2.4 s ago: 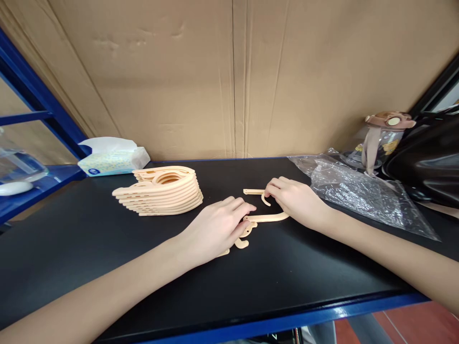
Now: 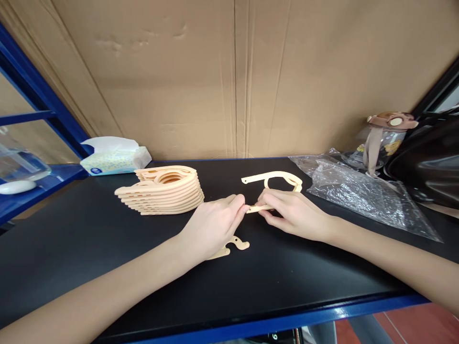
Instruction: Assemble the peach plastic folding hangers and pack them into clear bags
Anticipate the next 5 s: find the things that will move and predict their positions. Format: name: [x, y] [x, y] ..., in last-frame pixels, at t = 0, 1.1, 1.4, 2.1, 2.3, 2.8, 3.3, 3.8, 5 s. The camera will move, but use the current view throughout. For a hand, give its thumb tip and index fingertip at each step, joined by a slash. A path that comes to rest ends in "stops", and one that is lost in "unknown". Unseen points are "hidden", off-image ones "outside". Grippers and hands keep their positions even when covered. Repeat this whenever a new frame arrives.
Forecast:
left hand: [245, 206]/[236, 218] [237, 224]/[239, 223] [242, 220]/[241, 227] [248, 213]/[237, 221] [251, 223]/[238, 223] [251, 224]/[238, 222] [250, 222]/[238, 226] [252, 223]/[235, 225] [250, 223]/[234, 222]
right hand: [265, 210]/[262, 213] [262, 212]/[260, 212] [262, 212]/[260, 212] [261, 214]/[258, 214] [261, 217]/[259, 217] stops

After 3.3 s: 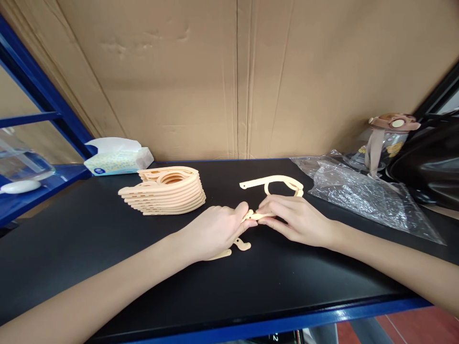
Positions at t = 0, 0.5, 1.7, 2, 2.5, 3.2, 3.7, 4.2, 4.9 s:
left hand: [252, 223]/[240, 227] [253, 224]/[237, 226] [251, 224]/[235, 222] [252, 224]/[238, 225] [247, 216]/[238, 227] [248, 214]/[236, 225] [247, 213]/[237, 223] [248, 215]/[240, 225] [244, 210]/[239, 225]

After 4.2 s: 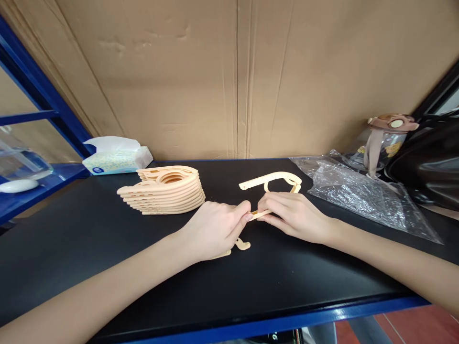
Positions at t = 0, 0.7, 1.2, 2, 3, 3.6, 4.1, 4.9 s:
peach folding hanger: [278, 189] [279, 187] [278, 190] [278, 195] [275, 199] stops
left hand: [248, 214]/[239, 224] [244, 210]/[238, 224] [252, 225]/[234, 222] [253, 226]/[235, 224] [251, 227]/[235, 220] [254, 228]/[235, 221] [254, 234]/[236, 224] [263, 235]/[238, 228]
right hand: [261, 216]/[263, 217] [262, 213]/[264, 213] [261, 217]/[263, 215] [260, 221]/[262, 222] [260, 226]/[255, 226] [260, 227]/[255, 230] [260, 229]/[259, 231] [262, 226]/[262, 229]

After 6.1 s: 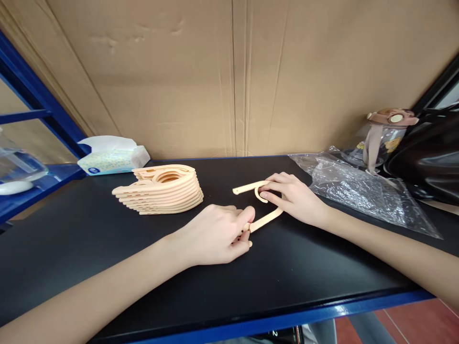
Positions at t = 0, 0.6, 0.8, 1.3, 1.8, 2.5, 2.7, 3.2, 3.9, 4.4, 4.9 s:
peach folding hanger: [265, 201] [266, 196] [268, 195] [268, 193] [266, 193] [257, 200] [253, 205] [246, 204] [245, 210] stops
small peach hanger end clip: [246, 227] [227, 185] [258, 205] [262, 207] [264, 208] [251, 198] [247, 195] [239, 188] [245, 192] stops
small peach hanger end clip: hidden hidden hidden hidden hidden [211, 192] [228, 188] [221, 189] [210, 190] [210, 190] hidden
left hand: [245, 233]/[244, 232] [236, 217]/[246, 224] [234, 214]/[247, 221] [245, 221]/[246, 226] [249, 222]/[242, 224] [237, 208]/[234, 210] [243, 209]/[238, 204] [245, 208]/[241, 197] [239, 209]/[246, 201] [238, 208]/[246, 203] [243, 211]/[242, 202]
right hand: [262, 194]/[260, 197] [264, 188]/[259, 185] [267, 186]/[260, 183] [271, 184]/[260, 182] [269, 185]/[259, 182] [266, 193]/[255, 196] [266, 201]/[250, 204] [262, 210]/[247, 209] [255, 222]/[256, 205] [257, 219]/[254, 211] [258, 218]/[246, 210]

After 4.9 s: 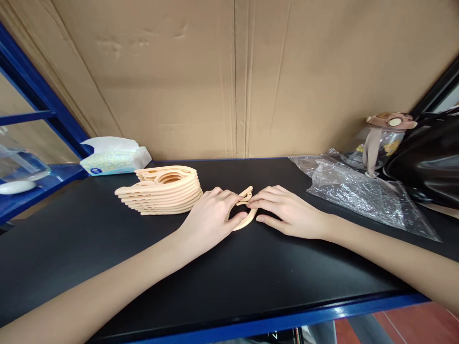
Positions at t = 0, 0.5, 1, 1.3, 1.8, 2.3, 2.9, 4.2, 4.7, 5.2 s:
peach folding hanger: [245, 211] [245, 210] [241, 211] [242, 209] [240, 207] [242, 209] [245, 212] [244, 212] [240, 202] [244, 216]
small peach hanger end clip: [245, 196] [245, 196] [240, 194] [239, 191] [238, 190] [240, 191] [243, 194] [247, 186] [243, 179] [248, 192]
left hand: [244, 213]/[243, 204] [245, 214]/[243, 203] [243, 211]/[239, 201] [240, 208]/[239, 198] [239, 206]/[238, 196] [241, 212]/[237, 196] [246, 216]/[240, 193] [243, 190]/[242, 183] [238, 186]/[240, 180] [243, 196]/[247, 193]
right hand: [259, 219]/[247, 211] [258, 219]/[244, 209] [255, 232]/[242, 219] [253, 288]/[233, 262] [253, 286]/[231, 248] [260, 214]/[258, 217] [261, 200]/[254, 190] [261, 200]/[253, 197] unknown

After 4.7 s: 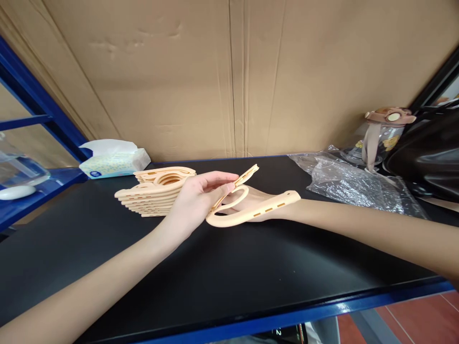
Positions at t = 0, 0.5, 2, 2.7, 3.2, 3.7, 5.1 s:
peach folding hanger: [240, 202] [244, 215] [229, 224] [229, 224] [229, 224] [229, 224] [253, 217]
small peach hanger end clip: [242, 179] [248, 191] [239, 205] hidden hidden hidden hidden
left hand: [238, 185]/[240, 179] [242, 196]/[246, 192] unknown

